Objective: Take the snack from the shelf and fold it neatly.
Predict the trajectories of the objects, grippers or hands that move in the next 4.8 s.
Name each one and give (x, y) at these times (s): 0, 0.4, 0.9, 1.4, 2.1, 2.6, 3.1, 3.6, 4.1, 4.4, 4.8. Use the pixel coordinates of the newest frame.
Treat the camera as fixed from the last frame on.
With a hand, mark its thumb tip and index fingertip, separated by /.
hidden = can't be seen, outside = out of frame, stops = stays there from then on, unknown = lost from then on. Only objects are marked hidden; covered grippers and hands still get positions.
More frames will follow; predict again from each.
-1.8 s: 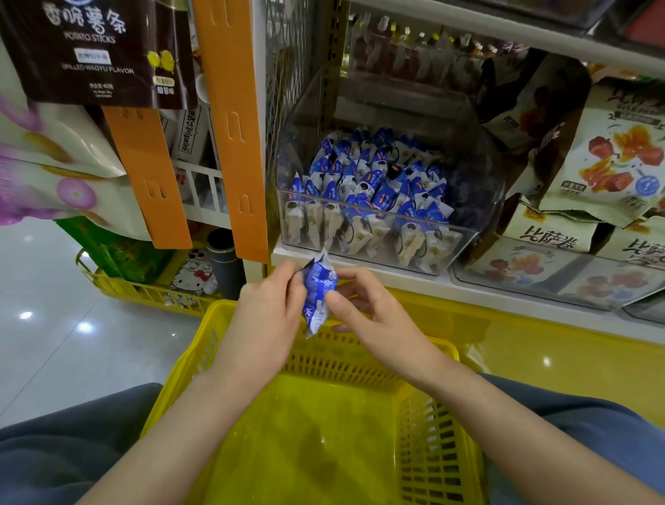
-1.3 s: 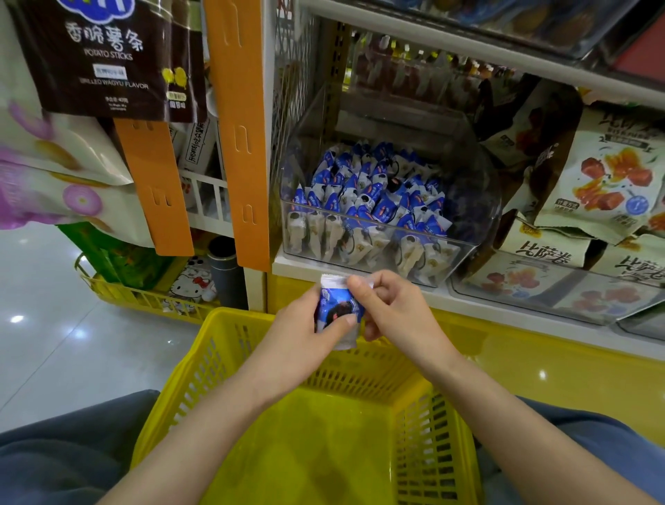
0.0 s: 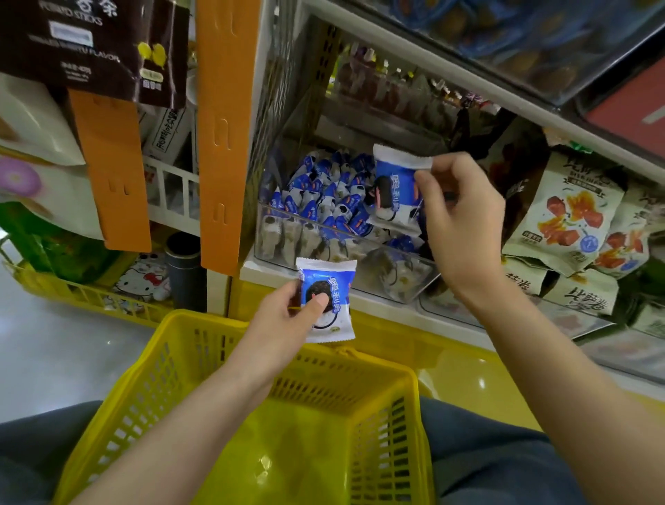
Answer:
blue and white cookie packet: (326, 300) (319, 293) (318, 303) (334, 310) (374, 223) stops
blue and white cookie packet: (399, 190) (363, 291) (342, 302) (294, 291) (302, 281) (305, 283) (314, 298) (307, 332) (323, 291) (310, 329) (312, 344)
left hand: (322, 290)/(330, 283) (310, 287)/(317, 279) (312, 284)/(323, 276) (298, 287)/(298, 277) (296, 275)/(293, 258) (297, 273)/(292, 259) (310, 287)/(311, 274) (303, 291)/(307, 310) (307, 294)/(302, 283) (295, 290)/(306, 297) (311, 295)/(317, 308)
right hand: (422, 168)/(419, 167) (376, 268)/(374, 274) (351, 284)/(353, 272) (333, 306)/(339, 287) (366, 238)/(384, 240) (356, 229)/(384, 244) (344, 246)/(341, 243) (314, 306)/(317, 308) (344, 289)/(343, 285) (308, 318)/(313, 296) (315, 301)/(316, 308)

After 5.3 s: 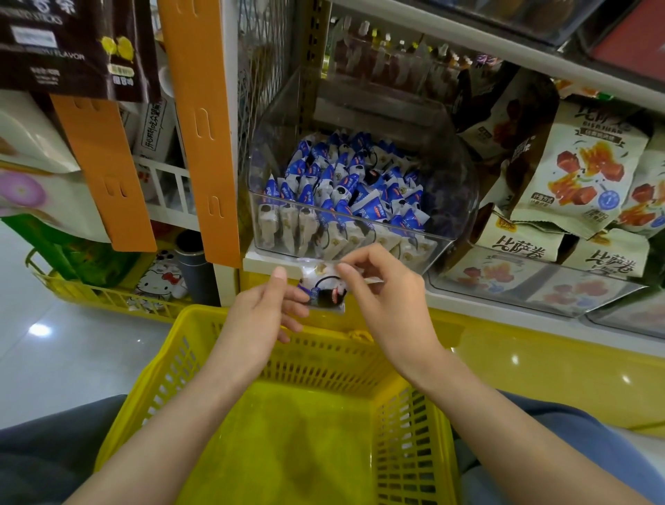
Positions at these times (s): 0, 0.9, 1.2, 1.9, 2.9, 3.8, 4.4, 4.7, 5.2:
blue and white cookie packet: (323, 286) (323, 286) (318, 294) (318, 294) (312, 301) (308, 311) (311, 292) (328, 283) (313, 250)
left hand: (280, 264)/(307, 294) (309, 289)/(304, 259) (314, 297)/(306, 258) (319, 291)/(310, 277) (318, 293)/(308, 300) (292, 290)/(301, 271) (297, 265)/(324, 278) (328, 284)/(335, 269) (314, 246)/(309, 235)
right hand: (337, 265)/(337, 266) (327, 279)/(310, 275) (325, 282)/(318, 273) (325, 279)/(318, 279) (318, 293)/(315, 294) (303, 301)/(304, 292) (326, 277)/(324, 262) (355, 247)/(348, 259) (389, 205)/(386, 199)

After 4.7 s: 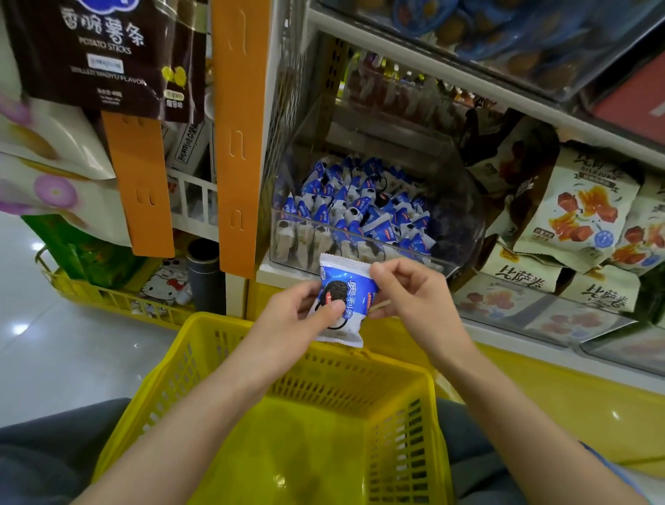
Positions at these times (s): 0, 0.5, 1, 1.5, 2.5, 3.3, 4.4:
blue and white cookie packet: (343, 300) (331, 268) (329, 266) (349, 272) (413, 218) (400, 238) hidden
blue and white cookie packet: hidden hidden (430, 237) (378, 299) (321, 292) (324, 294) (326, 333)
left hand: (343, 300)/(350, 287) (332, 264)/(328, 254) (334, 263)/(328, 251) (335, 274)/(340, 266) (322, 274)/(332, 271) (325, 278)/(336, 278) (325, 297)/(335, 308)
right hand: (370, 268)/(363, 278) (399, 228)/(396, 223) (435, 202)/(424, 204) (386, 256)/(382, 263) (409, 218)/(420, 207) (392, 243)/(400, 253) (329, 309)/(335, 310)

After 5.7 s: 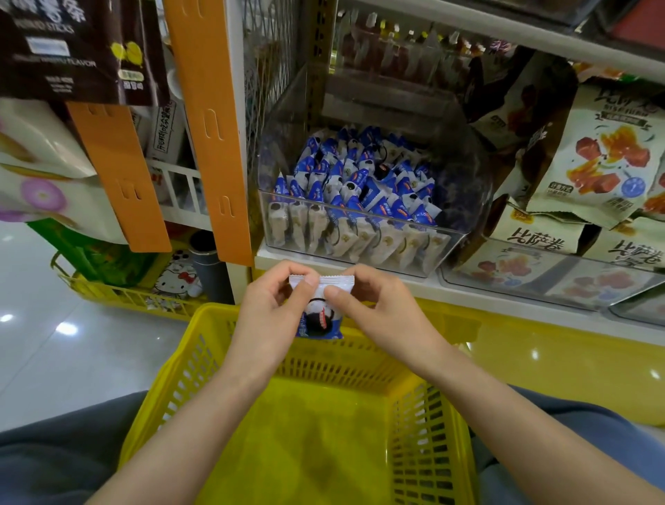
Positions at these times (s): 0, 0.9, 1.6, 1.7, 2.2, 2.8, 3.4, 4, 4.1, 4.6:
blue and white cookie packet: (320, 307) (315, 278) (334, 288) (334, 290) (326, 310) (321, 293) (338, 263) (336, 222) (335, 222) (334, 215)
left hand: (316, 271)/(323, 280) (294, 260)/(328, 281) (341, 298)/(329, 267) (337, 299)/(331, 269) (312, 286)/(319, 283) (302, 278)/(321, 276) (345, 267)/(341, 246) (344, 226)/(338, 208) stops
right hand: (322, 287)/(323, 288) (328, 298)/(329, 296) (335, 282)/(333, 287) (332, 284)/(338, 288) (310, 312)/(328, 287) (334, 287)/(326, 266) (403, 200)/(390, 195) (409, 200)/(410, 199) (413, 201)/(417, 199) (428, 103)/(425, 109)

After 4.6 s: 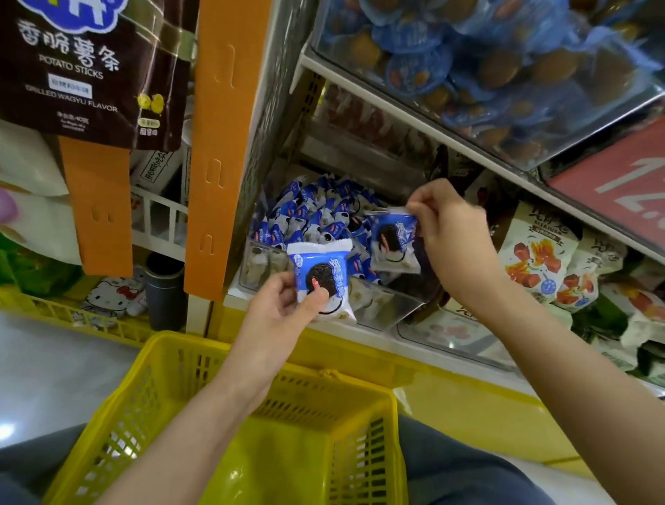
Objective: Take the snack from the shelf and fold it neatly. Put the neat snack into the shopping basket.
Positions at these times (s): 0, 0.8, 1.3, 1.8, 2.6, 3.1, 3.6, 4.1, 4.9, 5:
blue and white cookie packet: (322, 279) (338, 291) (392, 262) (383, 268) hidden hidden hidden hidden hidden hidden
blue and white cookie packet: (394, 242) (319, 339) (301, 303) (297, 300) (318, 354) (330, 368) (341, 390) (339, 406) (304, 465) (293, 472)
left hand: (328, 293)/(320, 269) (330, 303)/(324, 288) (297, 291)/(296, 275) (294, 287)/(292, 267) (317, 327)/(320, 318) (311, 331)/(326, 328) (307, 342)/(310, 355) (321, 367)/(319, 361) (302, 472)/(291, 451) (291, 479)/(277, 459)
right hand: (412, 195)/(410, 200) (345, 290)/(344, 276) (387, 259)/(395, 253) (371, 276)/(381, 276) (320, 319)/(317, 318) (327, 317)/(323, 330) (331, 335)/(330, 346) (336, 354)/(332, 359) (398, 445)/(387, 453) (400, 443)/(387, 447)

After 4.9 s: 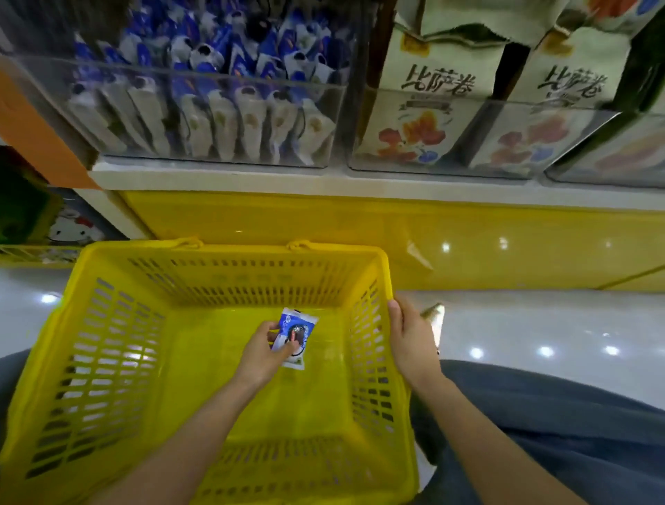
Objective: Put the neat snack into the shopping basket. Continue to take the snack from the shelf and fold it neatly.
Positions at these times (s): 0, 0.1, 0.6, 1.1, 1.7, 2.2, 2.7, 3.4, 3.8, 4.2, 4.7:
blue and white cookie packet: (294, 337) (294, 345) (300, 367) (278, 366) stops
blue and white cookie packet: hidden hidden hidden hidden hidden (127, 9) outside (151, 253) (174, 210) (152, 217) (139, 257)
left hand: (297, 344)/(286, 328) (296, 351)/(281, 337) (291, 368)/(286, 356) (210, 199)/(209, 176) (73, 116)/(74, 60) (53, 91)/(75, 47) outside (133, 193)/(145, 224) (185, 218)/(173, 204) (103, 185)/(124, 185) (127, 199)/(144, 218)
right hand: (390, 300)/(381, 311) (393, 298)/(381, 305) (390, 297)/(380, 295) (358, 250)/(357, 236) outside outside/(128, 1) outside (142, 206)/(136, 215) (187, 168)/(190, 178) (174, 262)/(172, 215) (129, 226)/(131, 222)

